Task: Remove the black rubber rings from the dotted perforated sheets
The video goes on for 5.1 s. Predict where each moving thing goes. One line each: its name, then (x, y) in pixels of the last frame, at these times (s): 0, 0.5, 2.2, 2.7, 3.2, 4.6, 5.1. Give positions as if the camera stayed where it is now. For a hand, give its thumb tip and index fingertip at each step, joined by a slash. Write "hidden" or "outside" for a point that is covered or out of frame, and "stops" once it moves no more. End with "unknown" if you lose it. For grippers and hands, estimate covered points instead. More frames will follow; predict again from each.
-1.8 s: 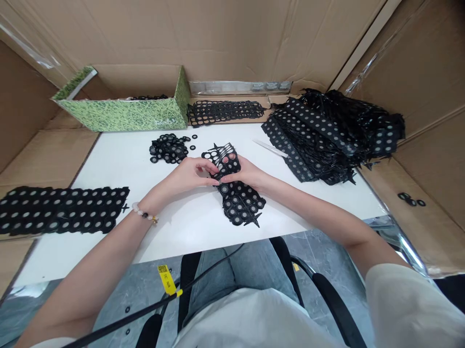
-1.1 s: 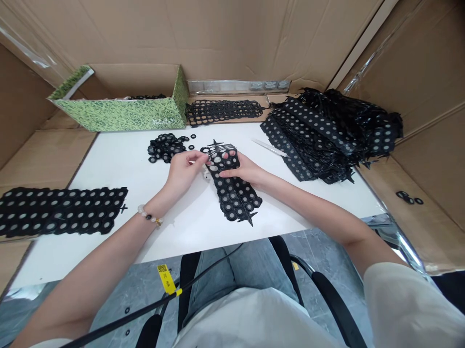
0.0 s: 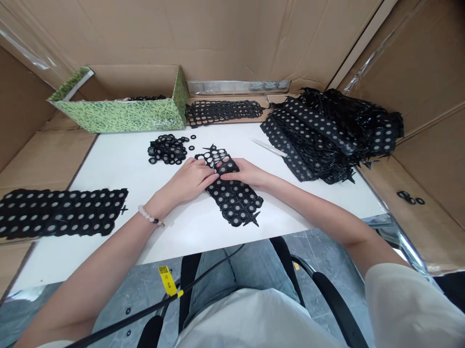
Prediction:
left hand: (218, 175)/(207, 185) (185, 148)/(183, 144) (177, 200)/(181, 201) (182, 154)/(185, 148) unknown
right hand: (220, 180)/(218, 170) (221, 176)/(220, 172) (219, 176)/(218, 177) (221, 175)/(214, 176) (222, 178)/(215, 176) (217, 170)/(229, 175) (218, 179)/(221, 174)

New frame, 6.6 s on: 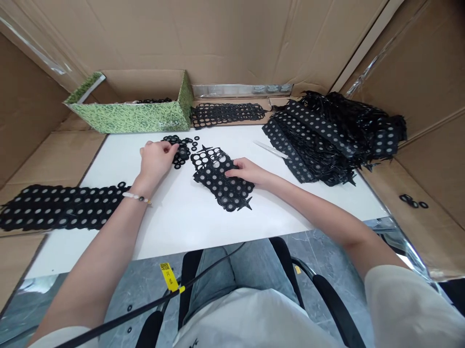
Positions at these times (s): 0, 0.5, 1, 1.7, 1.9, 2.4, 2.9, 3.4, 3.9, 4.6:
black perforated rubber sheet: (222, 180) (229, 180) (226, 182) (228, 178) (229, 179) (226, 178) (229, 178) (232, 179) (233, 178) (230, 176)
left hand: (176, 144)/(169, 155) (218, 176)/(203, 176) (218, 174)/(206, 181) (209, 166)/(197, 169) (215, 173)/(201, 178) (176, 142)/(180, 143) (216, 176)/(199, 178) (219, 182)/(209, 182) (222, 176)/(210, 182) (172, 141)/(171, 152)

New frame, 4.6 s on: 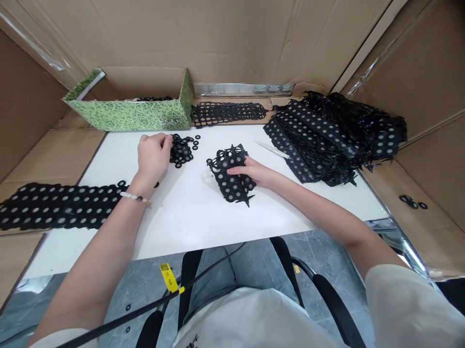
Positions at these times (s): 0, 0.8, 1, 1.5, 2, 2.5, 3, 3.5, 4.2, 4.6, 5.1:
left hand: (173, 139)/(172, 151) (223, 170)/(213, 178) (210, 157)/(204, 171) (207, 155)/(197, 165) (221, 171)/(208, 178) (207, 156)/(203, 171) (211, 159)/(207, 167) (220, 165)/(217, 170) (183, 142)/(188, 140) (219, 167)/(222, 156) (221, 168)/(213, 172)
right hand: (227, 172)/(226, 168) (223, 174)/(223, 170) (223, 174)/(225, 170) (225, 167)/(224, 166) (221, 179)/(224, 178) (222, 175)/(226, 175) (224, 171)/(227, 171) (225, 161)/(228, 168) (231, 165)/(228, 160) (227, 164)/(230, 159) (225, 166)/(229, 164)

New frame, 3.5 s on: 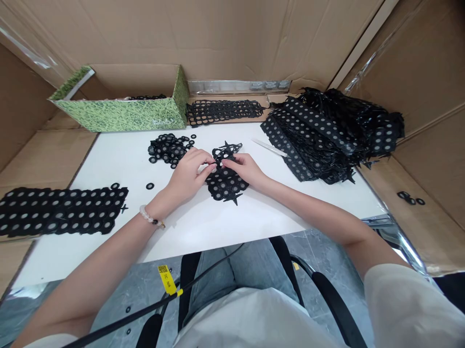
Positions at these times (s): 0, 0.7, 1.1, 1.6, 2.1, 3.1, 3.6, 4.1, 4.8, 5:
black rubber ring: (115, 186) (115, 186) (115, 186) (115, 186) (115, 186) (115, 186) (115, 186) (129, 180) hidden hidden
left hand: (216, 165)/(213, 170) (177, 142)/(182, 140) (215, 167)/(218, 155) (217, 168)/(209, 173) (213, 164)/(206, 175) (196, 156)/(198, 156) (120, 176)/(116, 175) (132, 174)/(130, 164) unknown
right hand: (221, 161)/(224, 168) (228, 165)/(224, 159) (223, 165)/(226, 159) (221, 166)/(225, 164) (218, 171)/(217, 169) (230, 157)/(230, 155) stops

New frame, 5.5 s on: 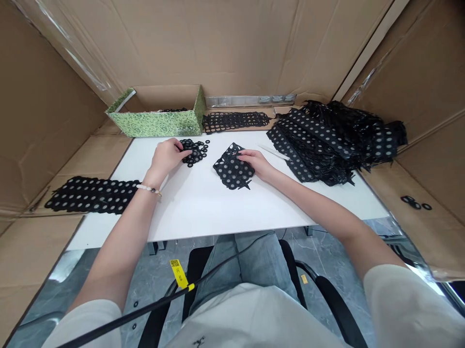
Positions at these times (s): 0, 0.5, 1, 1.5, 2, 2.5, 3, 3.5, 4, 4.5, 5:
left hand: (191, 152)/(183, 151) (206, 152)/(207, 156) (215, 143)/(217, 145) (217, 145)/(219, 147) (236, 164)/(222, 165) (206, 141)/(202, 152) (222, 162)/(211, 167) (225, 168)/(222, 176) (183, 146)/(178, 153) (230, 173)/(216, 176) (217, 161)/(213, 170)
right hand: (237, 159)/(236, 156) (233, 165)/(235, 164) (229, 162)/(234, 164) (236, 161)/(240, 164) (231, 156)/(239, 161) (232, 159)/(241, 164) (229, 168)/(231, 169) (227, 170)/(229, 174) (232, 164)/(235, 166) (230, 173)/(229, 172) (231, 171)/(233, 168)

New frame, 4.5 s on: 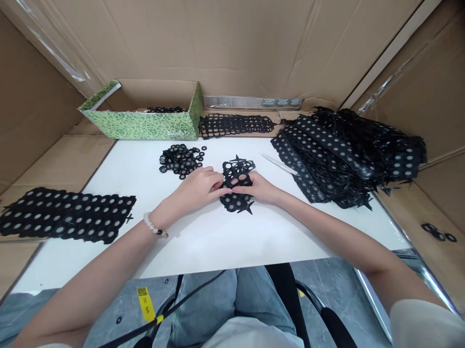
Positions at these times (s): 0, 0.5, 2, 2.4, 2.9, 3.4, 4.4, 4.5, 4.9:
left hand: (230, 190)/(214, 193) (216, 175)/(210, 186) (203, 161)/(200, 175) (206, 165)/(202, 168) (232, 191)/(218, 199) (189, 155)/(184, 168) (230, 189)/(219, 197) (227, 187)/(218, 198) (181, 154)/(179, 165)
right hand: (231, 191)/(229, 187) (232, 188)/(234, 183) (234, 184)/(236, 179) (234, 179)/(237, 175) (233, 194)/(235, 181) (234, 188)/(236, 179) (232, 197)/(232, 191) (232, 196)/(232, 191) (234, 186)/(236, 182)

